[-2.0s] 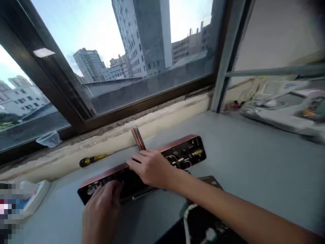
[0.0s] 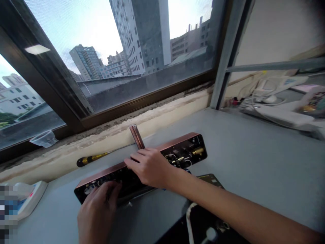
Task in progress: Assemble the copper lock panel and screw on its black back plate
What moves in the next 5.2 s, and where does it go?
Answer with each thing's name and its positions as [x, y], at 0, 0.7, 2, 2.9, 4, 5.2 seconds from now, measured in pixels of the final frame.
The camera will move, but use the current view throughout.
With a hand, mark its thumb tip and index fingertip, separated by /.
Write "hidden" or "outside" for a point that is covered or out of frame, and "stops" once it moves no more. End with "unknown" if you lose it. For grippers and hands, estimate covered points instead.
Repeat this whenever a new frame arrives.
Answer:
grey ribbon cable with white connectors: [118, 205] [110, 204] [106, 210] [104, 207] [106, 211] [110, 211]
left hand: [113, 187]/[115, 187] [117, 186]/[117, 188] [118, 186]/[115, 190] [118, 181]/[111, 181] [120, 184]/[110, 192] [119, 188]/[120, 190]

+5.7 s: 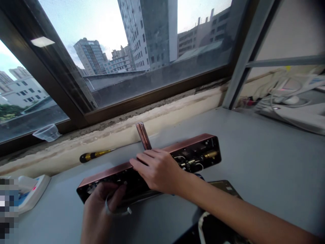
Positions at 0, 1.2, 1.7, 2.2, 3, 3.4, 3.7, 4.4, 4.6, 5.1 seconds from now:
grey ribbon cable with white connectors: [110, 212] [112, 216] [114, 221] [113, 217] [113, 216] [113, 216] [110, 219] [102, 217] [107, 216] [112, 215]
left hand: [125, 184]/[119, 190] [125, 185]/[121, 191] [124, 191]/[125, 192] [125, 187]/[124, 190] [125, 185]/[123, 190] [125, 185]/[122, 191] [123, 184]/[121, 192] [123, 188]/[115, 186] [124, 188]/[116, 191] [122, 189]/[119, 191]

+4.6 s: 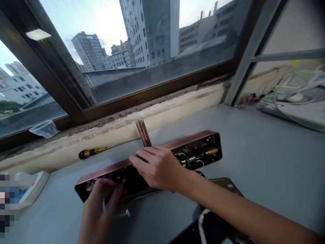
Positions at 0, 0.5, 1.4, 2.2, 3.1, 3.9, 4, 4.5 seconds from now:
grey ribbon cable with white connectors: [106, 213] [111, 212] [110, 210] [112, 201] [109, 215] [111, 214] [110, 212] [107, 206]
left hand: [123, 185]/[115, 188] [121, 186]/[119, 188] [121, 185]/[121, 187] [119, 180]/[113, 180] [121, 185]/[119, 187] [124, 182]/[119, 188] [122, 182]/[116, 188] [121, 179]/[115, 181]

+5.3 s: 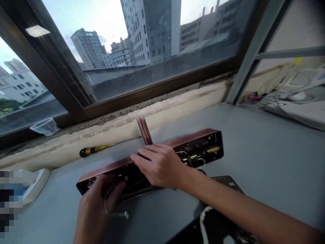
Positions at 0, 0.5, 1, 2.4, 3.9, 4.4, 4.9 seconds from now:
copper lock panel with handle: [149, 164] [145, 174] [143, 173] [139, 180] [137, 178] stops
grey ribbon cable with white connectors: [107, 212] [108, 211] [105, 215] [101, 222] [96, 227] [115, 210] [104, 210]
left hand: [122, 182]/[118, 179] [67, 206]/[72, 194] [93, 200]/[91, 173] [86, 210]/[86, 182] [88, 236]/[91, 240] [87, 223]/[91, 223] [98, 219]/[96, 216]
right hand: [139, 162]/[133, 158] [147, 173]/[133, 168] [122, 228]/[117, 229] [99, 226]/[98, 227] [99, 233]/[99, 232] [124, 210]/[125, 202] [105, 212]/[99, 221]

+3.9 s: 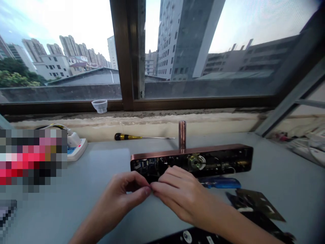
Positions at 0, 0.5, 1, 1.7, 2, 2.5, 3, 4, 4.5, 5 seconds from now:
grey ribbon cable with white connectors: [151, 188] [164, 181] [150, 180] [151, 167] [150, 166] [151, 167] [150, 166] [147, 176] [152, 181] [151, 183]
left hand: [152, 189]/[151, 194] [145, 182]/[144, 184] [151, 183]/[147, 182] [141, 169]/[136, 154] [142, 171]/[137, 156] [141, 173]/[136, 157] [141, 174]/[137, 158] [139, 167]/[141, 176] [151, 183]/[150, 179] [151, 185]/[152, 184]
right hand: [160, 190]/[154, 192] [177, 182]/[172, 179] [153, 181]/[148, 186] [155, 167]/[152, 172] [155, 167]/[153, 170] [155, 167]/[153, 172] [156, 166]/[154, 173] [152, 179]/[148, 177] [156, 184]/[149, 182] [156, 182]/[152, 189]

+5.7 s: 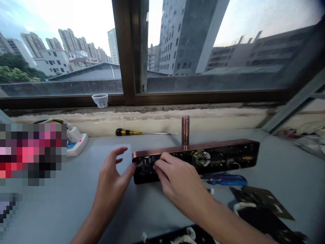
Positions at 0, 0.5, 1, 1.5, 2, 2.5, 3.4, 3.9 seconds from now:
grey ribbon cable with white connectors: [207, 188] [199, 192] [199, 193] [201, 190] [201, 192] [199, 178] stops
left hand: [134, 162]/[129, 150] [141, 169]/[140, 153] [140, 171]/[140, 155] [140, 173]/[140, 155] [139, 163]/[140, 154] [138, 162]/[138, 154] [137, 164]/[139, 157] [137, 165]/[139, 157]
right hand: [160, 167]/[158, 174] [160, 166]/[156, 168] stops

